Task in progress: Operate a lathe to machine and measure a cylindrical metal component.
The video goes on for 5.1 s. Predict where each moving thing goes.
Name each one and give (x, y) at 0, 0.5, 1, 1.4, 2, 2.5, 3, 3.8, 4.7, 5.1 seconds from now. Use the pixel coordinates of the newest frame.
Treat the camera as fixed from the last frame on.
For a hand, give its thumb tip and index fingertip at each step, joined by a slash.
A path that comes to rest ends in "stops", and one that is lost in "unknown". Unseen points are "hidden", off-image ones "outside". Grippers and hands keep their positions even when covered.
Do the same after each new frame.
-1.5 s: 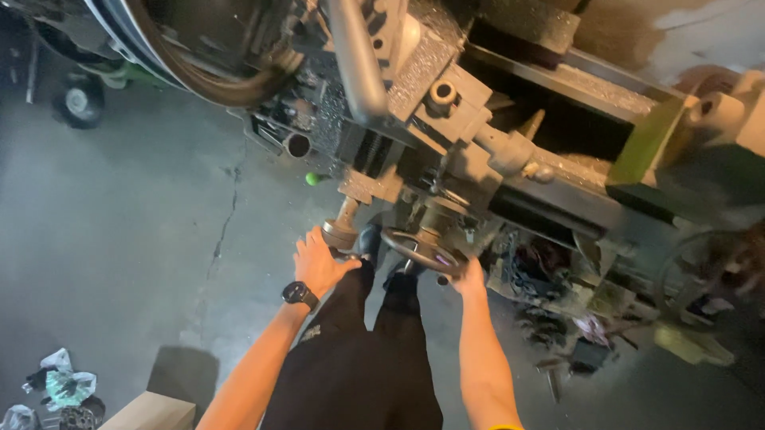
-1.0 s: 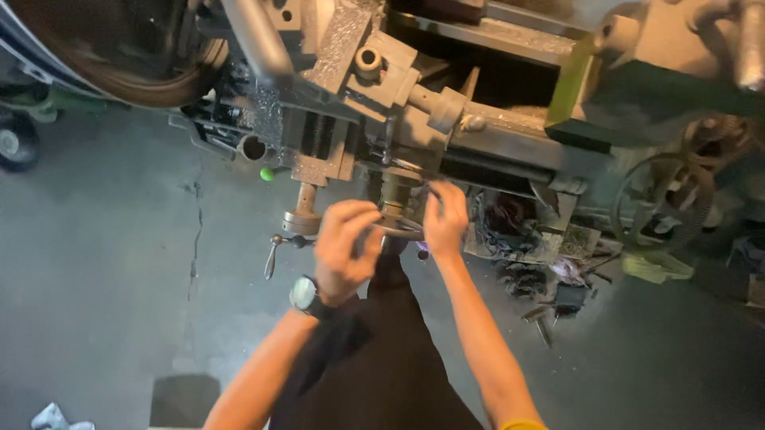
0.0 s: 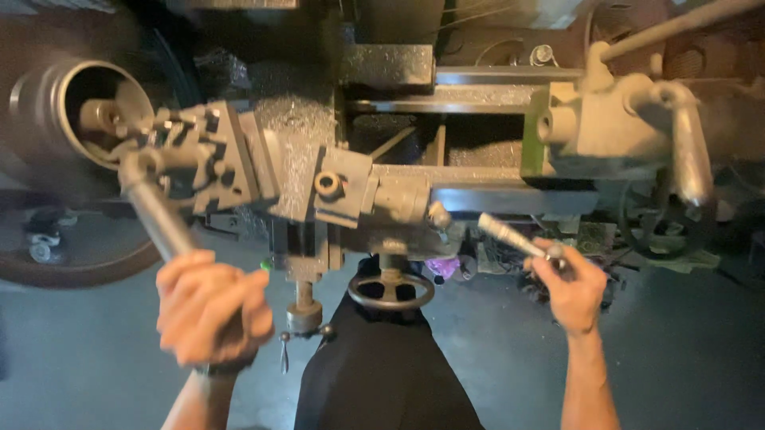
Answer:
metal T-handle socket wrench: (521, 242) (382, 160) (375, 159) (378, 160) (387, 103) (399, 109) (434, 260) (428, 245) hidden hidden
spoked lathe carriage handwheel: (391, 289) (391, 289) (391, 289) (391, 289) (391, 289) (391, 289) (391, 289) (391, 289) (377, 272) (384, 284)
right hand: (524, 258)/(528, 238) (406, 173)/(395, 156) (395, 172)/(387, 160) (397, 169)/(390, 152) (405, 114)/(402, 102) (420, 118)/(417, 105) (427, 292)/(423, 275) (437, 250)/(434, 254) (393, 277)/(412, 262) (402, 286)/(411, 272)

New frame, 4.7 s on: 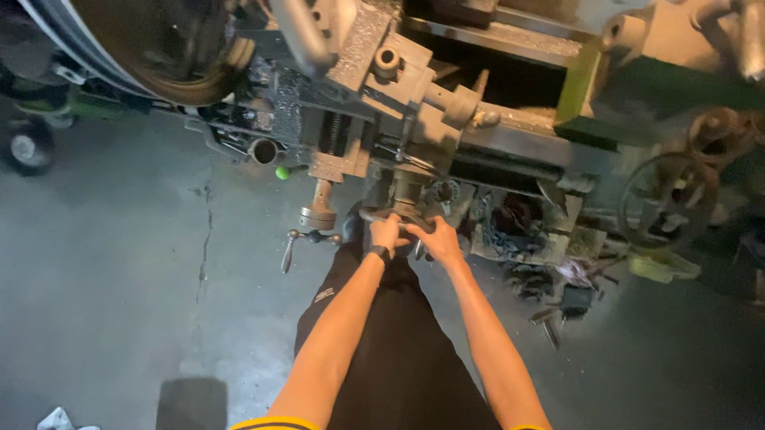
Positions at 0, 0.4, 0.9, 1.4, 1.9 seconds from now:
spoked lathe carriage handwheel: (397, 219) (402, 232) (402, 230) (406, 226) (412, 237)
left hand: (398, 215)/(394, 220) (383, 218)/(388, 223) (393, 222)/(399, 229) (401, 222)/(402, 229) (389, 225)/(394, 230)
right hand: (410, 229)/(428, 224) (418, 240)/(424, 234) (406, 240)/(424, 234) (402, 235)/(420, 233) (426, 246)/(428, 239)

